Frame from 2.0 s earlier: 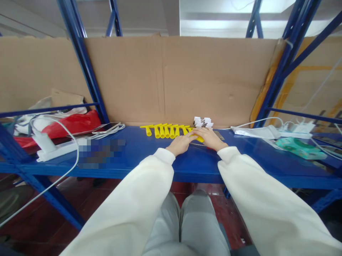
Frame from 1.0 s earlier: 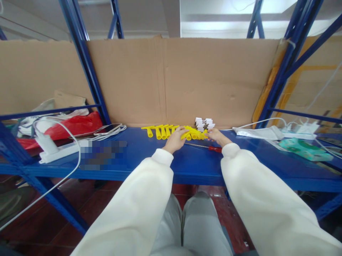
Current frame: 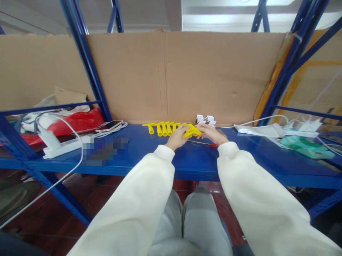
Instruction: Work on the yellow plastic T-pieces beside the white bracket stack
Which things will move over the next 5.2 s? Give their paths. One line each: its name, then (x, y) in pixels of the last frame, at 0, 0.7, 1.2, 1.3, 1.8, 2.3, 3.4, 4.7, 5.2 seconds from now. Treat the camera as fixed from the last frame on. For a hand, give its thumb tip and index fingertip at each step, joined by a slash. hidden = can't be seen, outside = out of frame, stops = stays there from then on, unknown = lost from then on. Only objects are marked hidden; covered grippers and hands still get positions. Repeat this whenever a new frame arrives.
yellow plastic T-shaped handle: (191, 132) (198, 130) (198, 129) (197, 126) (149, 122) (146, 128) stops
left hand: (186, 137)/(192, 128) (189, 136)/(190, 129) (189, 136)/(189, 129) (187, 133)/(187, 127) (150, 125)/(147, 125) (148, 133)/(147, 131) (155, 129)/(158, 127) (152, 138)/(150, 130) (149, 133)/(148, 131)
right hand: (194, 127)/(193, 127) (212, 124)/(214, 123) (214, 123)/(215, 123) (213, 120)/(215, 122) (210, 123)/(212, 124) (208, 124)/(211, 124) (207, 126)/(209, 125) (203, 137)/(203, 141) (201, 137)/(202, 141)

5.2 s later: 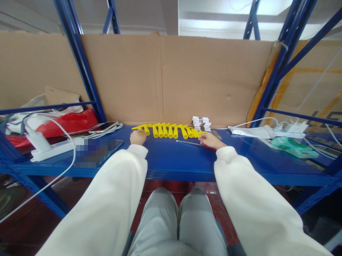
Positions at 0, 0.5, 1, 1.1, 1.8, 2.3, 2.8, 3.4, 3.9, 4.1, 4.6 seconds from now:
yellow plastic T-shaped handle: (140, 129) (143, 124) (144, 114) (141, 115) (145, 126) (162, 129) (175, 136) (171, 138) (173, 138) stops
red-handled screwdriver: (198, 144) (198, 144) (198, 144) (198, 144) (198, 144) (198, 144) (198, 144) (200, 144) (216, 141) stops
left hand: (144, 134)/(144, 132) (142, 124)/(140, 124) (146, 120)/(142, 120) (149, 121)/(145, 119) (151, 126)/(146, 122) (161, 134)/(164, 124) (174, 138)/(177, 132) (175, 136)/(183, 129) (177, 138)/(188, 131) stops
right hand: (197, 139)/(198, 142) (197, 139)/(198, 143) (198, 139)/(198, 142) (198, 139)/(198, 142) (198, 139)/(198, 142) (198, 139)/(200, 144) (197, 140)/(199, 144) (195, 146)/(197, 146) (217, 141)/(212, 142) (218, 140)/(212, 140) (217, 132)/(220, 134)

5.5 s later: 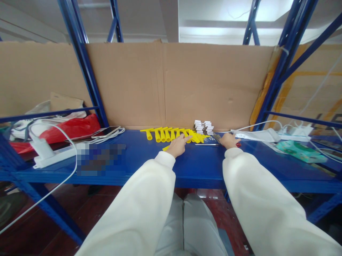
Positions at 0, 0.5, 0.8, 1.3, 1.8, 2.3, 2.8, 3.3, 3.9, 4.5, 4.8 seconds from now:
flat metal blade: (217, 137) (219, 131) (206, 125) (193, 135) (198, 136) (196, 138) (195, 139) (195, 139) (197, 139) (201, 143) (200, 143)
left hand: (183, 143)/(191, 136) (183, 143)/(192, 136) (183, 143)/(191, 137) (182, 145)/(191, 137) (182, 144)/(191, 138) (183, 144)/(191, 138) (183, 145)/(194, 137) (183, 145)/(194, 137) (188, 143)/(195, 138) (191, 145)/(200, 142) (190, 146)/(201, 143)
right hand: (220, 137)/(222, 137) (223, 133)/(222, 133) (207, 128)/(208, 127) (196, 140)/(198, 141) (194, 138)/(199, 141) (193, 139)/(199, 142) (191, 140)/(198, 142) (190, 141)/(198, 143) (191, 140)/(199, 142) (193, 134)/(201, 139) (193, 134)/(201, 139)

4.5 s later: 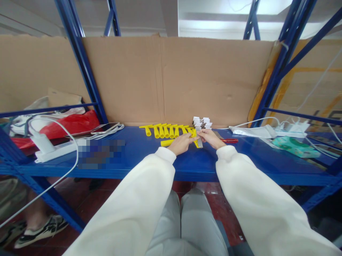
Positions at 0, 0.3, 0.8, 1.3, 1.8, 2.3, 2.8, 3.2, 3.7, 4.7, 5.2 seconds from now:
flat metal blade: (199, 139) (199, 139) (192, 136) (193, 141) (193, 140) (194, 140) (194, 140) (194, 140) hidden hidden hidden
small yellow clamp plate: hidden hidden (200, 134) (199, 134) (199, 133) (203, 129) (210, 136) (202, 132) (193, 136) stops
left hand: (189, 141)/(198, 138) (188, 142)/(199, 139) (184, 139)/(191, 135) (185, 142)/(191, 139) (185, 143)/(191, 140) (185, 143)/(192, 139) (185, 143)/(191, 138) (186, 143)/(191, 134) (186, 143)/(190, 130) (187, 142)/(190, 129) (188, 141)/(195, 131)
right hand: (192, 130)/(199, 136) (191, 130)/(199, 135) (206, 133)/(203, 134) (199, 137)/(200, 138) (202, 136)/(202, 136) (209, 127)/(208, 129) (205, 127)/(204, 129) (197, 129)/(198, 128) (192, 135)/(193, 136) (189, 135)/(196, 137) (199, 130)/(201, 128)

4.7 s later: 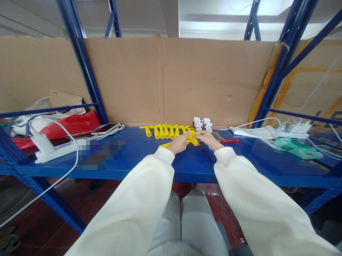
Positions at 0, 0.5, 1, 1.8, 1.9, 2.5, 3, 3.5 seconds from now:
small yellow clamp plate: (193, 138) (194, 139) (194, 141) (199, 145) stops
left hand: (187, 143)/(190, 130) (188, 142)/(196, 132) (188, 144)/(195, 139) (191, 146)/(199, 144) stops
right hand: (190, 136)/(196, 137) (199, 130)/(201, 128) (213, 137)/(208, 135) (206, 138)/(206, 137) (206, 139)/(207, 136) (199, 136)/(199, 136) (197, 139)/(196, 140) (196, 138)/(195, 139)

